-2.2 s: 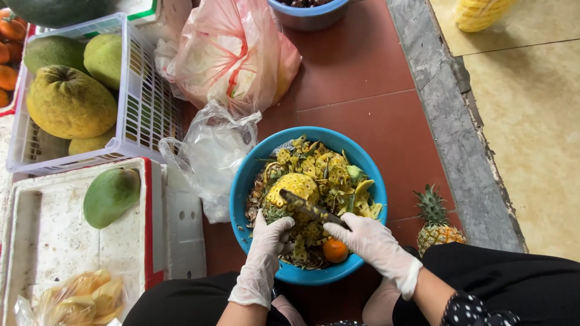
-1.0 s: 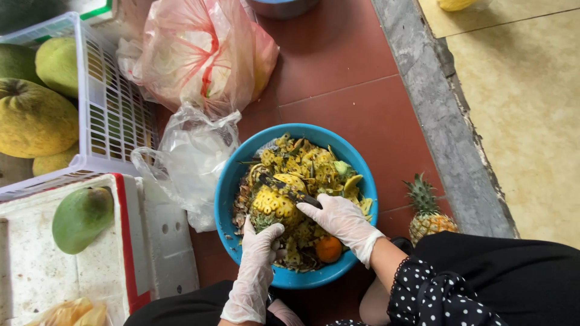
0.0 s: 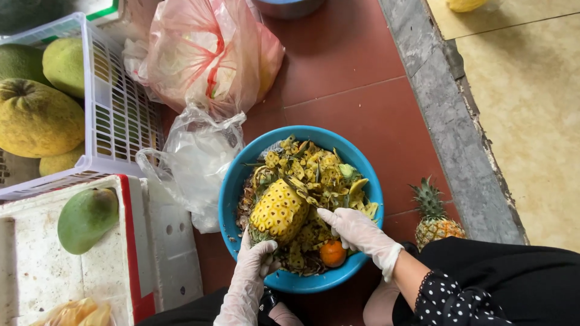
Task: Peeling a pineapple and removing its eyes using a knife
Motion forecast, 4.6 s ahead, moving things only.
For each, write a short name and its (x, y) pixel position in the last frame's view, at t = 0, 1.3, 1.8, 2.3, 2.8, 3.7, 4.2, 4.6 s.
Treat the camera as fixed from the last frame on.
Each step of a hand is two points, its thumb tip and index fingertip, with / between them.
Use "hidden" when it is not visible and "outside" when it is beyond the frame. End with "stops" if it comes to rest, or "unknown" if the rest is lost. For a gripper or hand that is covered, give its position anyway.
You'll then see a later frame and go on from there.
partly peeled pineapple: (278, 213) (285, 205) stops
dark-bladed knife: (316, 205) (310, 214) (316, 199) (317, 199) (333, 211) (323, 223) (319, 206) (315, 191)
left hand: (269, 247)/(254, 222) (278, 226)/(280, 228) (277, 230)/(274, 231) (273, 235)/(269, 236) (269, 230)/(269, 234) (274, 222)/(277, 233) (274, 229)/(277, 234) (275, 232)/(277, 235)
right hand: (322, 211)/(338, 235) (307, 225)/(329, 228) (312, 205)/(330, 216) (316, 201)/(334, 229) (331, 198)/(328, 236) (323, 234)/(342, 237) (325, 217)/(335, 231) (312, 194)/(327, 213)

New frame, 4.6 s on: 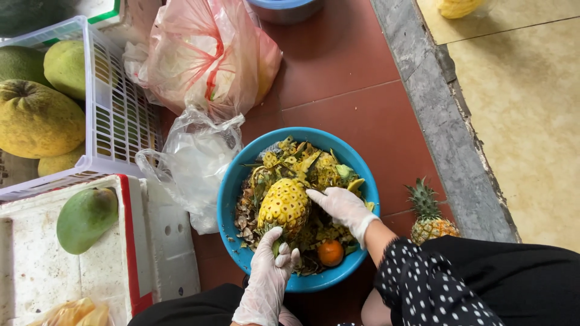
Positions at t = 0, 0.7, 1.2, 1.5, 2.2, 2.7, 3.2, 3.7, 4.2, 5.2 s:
dark-bladed knife: (313, 189) (311, 199) (313, 193) (338, 198) (319, 231) (305, 214) (316, 225) (338, 221) (312, 210) (313, 212)
left hand: (274, 231)/(275, 233) (277, 233)/(279, 234) (279, 234)/(282, 237) (272, 227)/(280, 231) (282, 239)/(239, 204) (283, 236)/(247, 207) (277, 241)/(242, 206) stops
right hand: (310, 193)/(325, 211) (306, 207)/(327, 213) (307, 200)/(327, 208) (330, 187)/(331, 218) (324, 249)/(343, 240) (324, 230)/(299, 221) (322, 240)/(338, 239) (333, 224)/(339, 246) (311, 219)/(329, 229) (310, 221)/(325, 227)

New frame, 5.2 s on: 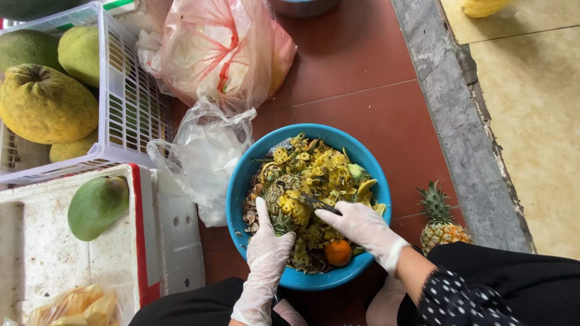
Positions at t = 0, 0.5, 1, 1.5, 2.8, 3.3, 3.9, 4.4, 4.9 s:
partly peeled pineapple: (287, 203) (287, 204) (285, 209) (282, 215) (285, 201) (286, 203) (286, 203) (286, 209) (284, 213)
dark-bladed knife: (324, 207) (328, 202) (316, 194) (335, 211) (324, 220) (321, 217) (326, 222) (318, 202) (315, 197)
left hand: (287, 239)/(254, 198) (288, 240)/(254, 201) (284, 249)/(252, 209) (286, 257)/(239, 222) (288, 234)/(255, 211) (288, 236)/(255, 212) (287, 237)/(256, 214) (287, 242)/(257, 215) (282, 251)/(253, 218)
right hand: (321, 216)/(336, 222) (330, 215)/(319, 205) (315, 198)/(333, 217) (337, 198)/(333, 238) (329, 234)/(345, 239) (341, 237)/(325, 225) (332, 234)/(345, 238) (314, 210)/(333, 222) (317, 202)/(336, 226)

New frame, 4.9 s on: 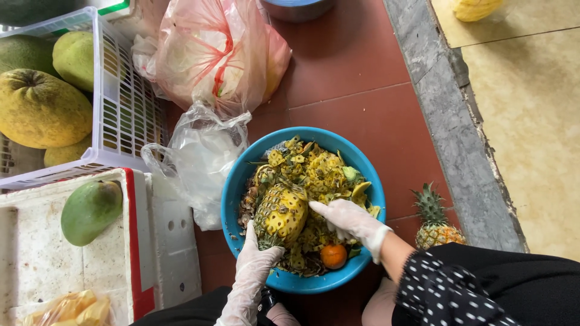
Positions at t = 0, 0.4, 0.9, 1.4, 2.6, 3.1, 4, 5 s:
partly peeled pineapple: (281, 216) (280, 219) (278, 208) (279, 209) (276, 214) (275, 213) (272, 209) (276, 200)
dark-bladed knife: (311, 199) (318, 203) (319, 239) (314, 210) (317, 209) (315, 203) (321, 206) (317, 226)
left hand: (278, 253)/(250, 221) (276, 260)/(251, 224) (278, 239)/(256, 220) (281, 239)/(250, 219) (269, 249)/(258, 223) (265, 247)/(260, 226) (259, 240)/(255, 237) (276, 220)/(246, 195)
right hand: (314, 204)/(332, 228) (313, 197)/(327, 232) (323, 255)/(342, 249) (321, 212)/(332, 237) (321, 209)/(334, 238) (315, 195)/(323, 231) (315, 190)/(321, 229) (319, 243)/(342, 232)

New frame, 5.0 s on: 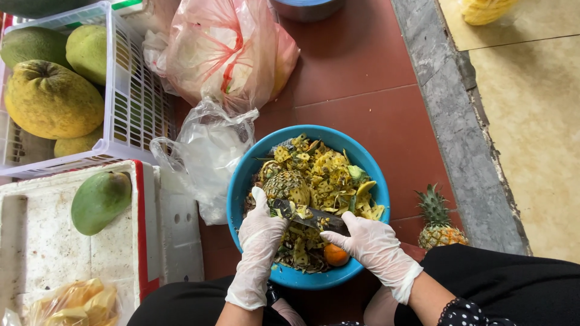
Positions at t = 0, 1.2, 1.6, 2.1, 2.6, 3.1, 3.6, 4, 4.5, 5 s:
partly peeled pineapple: (285, 193) (289, 197) (286, 199) (288, 201) (282, 210) (285, 195) (290, 196) (286, 191) (288, 197) (288, 200)
dark-bladed knife: (324, 219) (319, 213) (311, 197) (315, 192) (317, 194) (320, 215) (321, 211) (319, 203) (319, 197) (335, 200)
left hand: (285, 212)/(255, 187) (286, 228)/(259, 192) (285, 229)/(257, 192) (284, 234)/(257, 195) (272, 249)/(252, 210) (281, 223)/(254, 196) (287, 225)/(260, 198) (288, 219)/(261, 196) (288, 218)/(262, 195) (285, 225)/(261, 198)
right hand: (326, 236)/(349, 226) (326, 221)/(341, 242) (305, 201)/(322, 213) (312, 193)/(328, 211) (314, 190)/(329, 223) (325, 229)/(341, 237) (326, 223)/(343, 233) (327, 216)/(339, 226) (325, 207)/(343, 219) (326, 194)/(341, 221)

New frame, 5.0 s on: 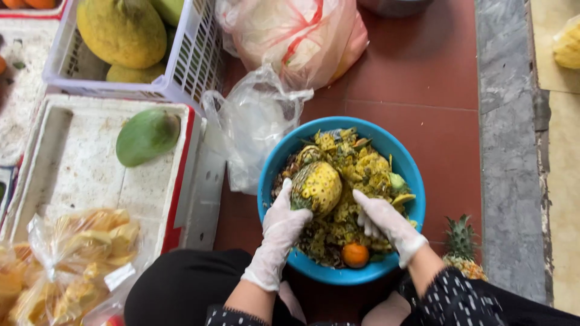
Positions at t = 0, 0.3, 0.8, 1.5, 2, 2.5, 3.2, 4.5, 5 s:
partly peeled pineapple: (315, 188) (315, 187) (315, 189) (311, 193) (305, 194) (298, 191) (313, 195) (314, 193) (311, 196)
dark-bladed knife: (360, 201) (349, 220) (347, 217) (342, 192) (340, 187) (340, 189) (372, 227) (342, 196) (343, 192)
left hand: (308, 212)/(288, 179) (309, 212)/(288, 179) (309, 212)/(287, 179) (303, 216)/(283, 183) (289, 224)/(275, 186) (284, 219)/(268, 185) (321, 218)/(290, 185) (311, 219)/(289, 184) (305, 223)/(287, 188)
right hand: (354, 192)/(360, 224) (350, 235)/(363, 245) (350, 229)/(362, 242) (340, 197)/(354, 223) (338, 188)/(346, 220) (335, 188)/(345, 222) (374, 209)/(361, 246) (333, 197)/(350, 215) (338, 194)/(355, 221)

